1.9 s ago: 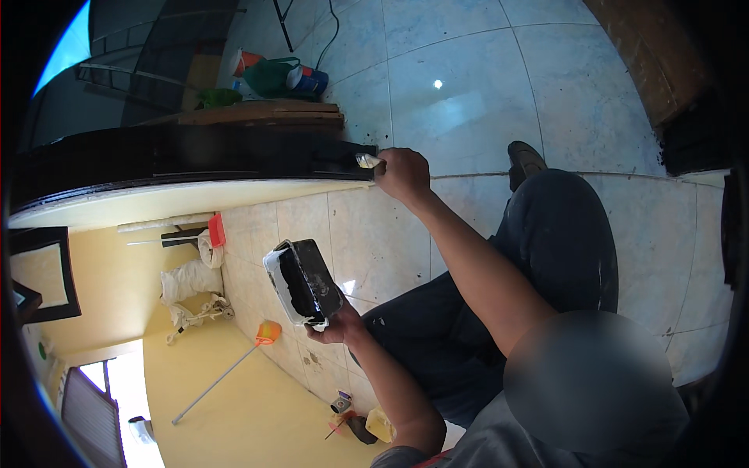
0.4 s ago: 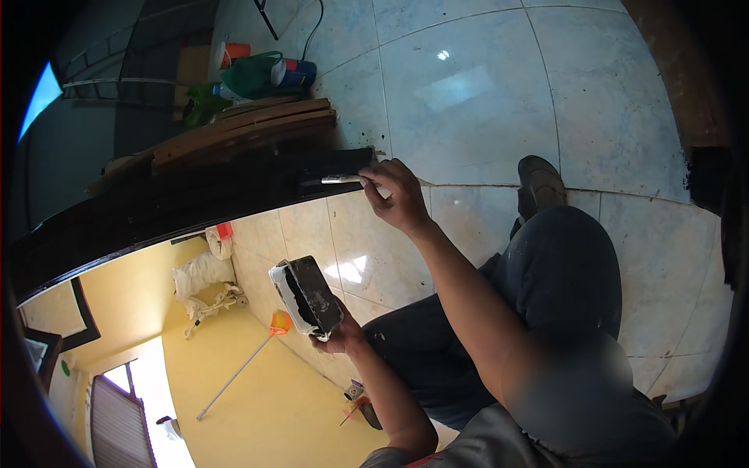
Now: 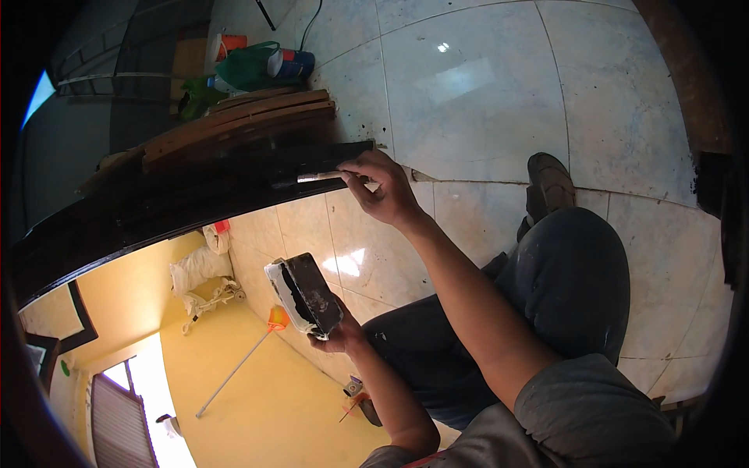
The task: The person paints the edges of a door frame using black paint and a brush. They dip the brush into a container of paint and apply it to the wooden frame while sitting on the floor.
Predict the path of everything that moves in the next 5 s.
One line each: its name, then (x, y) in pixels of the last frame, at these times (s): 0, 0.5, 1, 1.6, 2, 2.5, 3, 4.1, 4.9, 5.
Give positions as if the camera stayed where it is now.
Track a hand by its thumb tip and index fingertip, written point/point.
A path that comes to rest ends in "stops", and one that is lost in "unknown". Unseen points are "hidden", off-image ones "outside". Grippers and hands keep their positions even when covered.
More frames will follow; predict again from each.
paintbrush with orange-tipped handle: (318, 177) (331, 174) (356, 170) (378, 166) (387, 166) (392, 156) (402, 137) (283, 329) (292, 325) (289, 320)
left hand: (308, 337)/(300, 303) (310, 335)/(300, 303) (310, 336)/(300, 303) (308, 336)/(300, 301) (308, 336)/(302, 302) (307, 339)/(298, 304) (307, 338)/(300, 304) (328, 324)/(321, 296) (326, 331)/(313, 300) (327, 331)/(314, 301)
right hand: (346, 176)/(347, 171) (354, 172)/(351, 165) (378, 171)/(377, 167) (401, 165)/(400, 166) (410, 169)/(409, 169) (410, 164)/(414, 159) (421, 153)/(427, 141) (273, 328)/(283, 324) (277, 321)/(286, 319) (279, 318)/(288, 317)

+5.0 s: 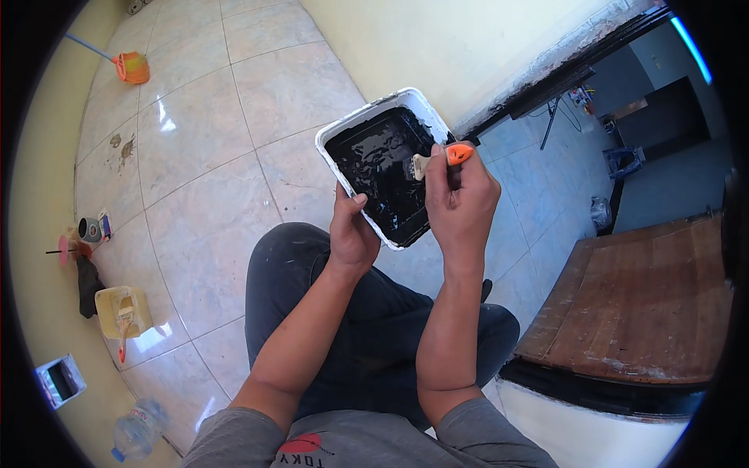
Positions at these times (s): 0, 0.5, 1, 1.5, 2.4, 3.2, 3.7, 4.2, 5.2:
paintbrush with orange-tipped handle: (426, 164) (467, 195) (476, 210) (448, 201) (442, 195) stops
rectangular plastic tub of black paint: (382, 166) (385, 165) (364, 152) (354, 146) (357, 145) (355, 145) (351, 143) (357, 144) (357, 143)
left hand: (364, 198)/(365, 159) (350, 187)/(364, 167) (318, 176)/(340, 155) (321, 171)/(336, 147) (336, 170)/(344, 140) (338, 174)/(337, 140) (331, 170)/(334, 136) (335, 172)/(342, 141) (333, 172)/(342, 141)
right hand: (432, 153)/(439, 167) (497, 206)/(487, 208) (489, 232)/(479, 228) (452, 210)/(446, 206) (443, 201)/(439, 199) (440, 198)/(438, 196) (446, 201)/(441, 197) stops

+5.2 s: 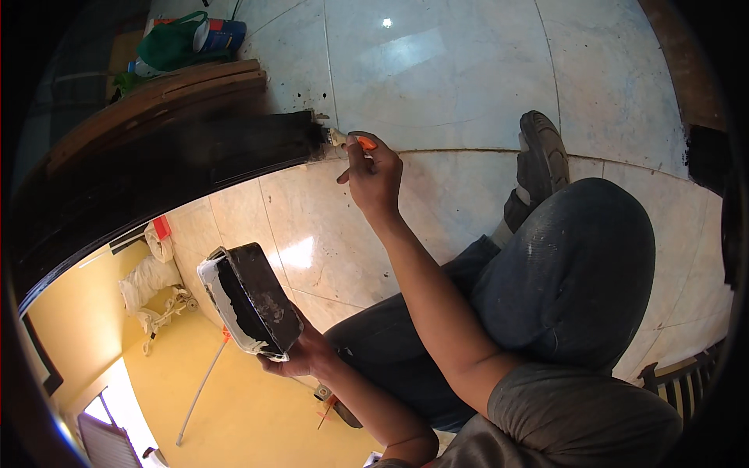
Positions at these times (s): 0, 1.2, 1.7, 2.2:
paintbrush with orange-tipped handle: (339, 138) (337, 152) (341, 157) (342, 161)
right hand: (349, 139)/(346, 142) (349, 155)/(349, 153) (354, 158)/(354, 157) (354, 166)/(353, 162)

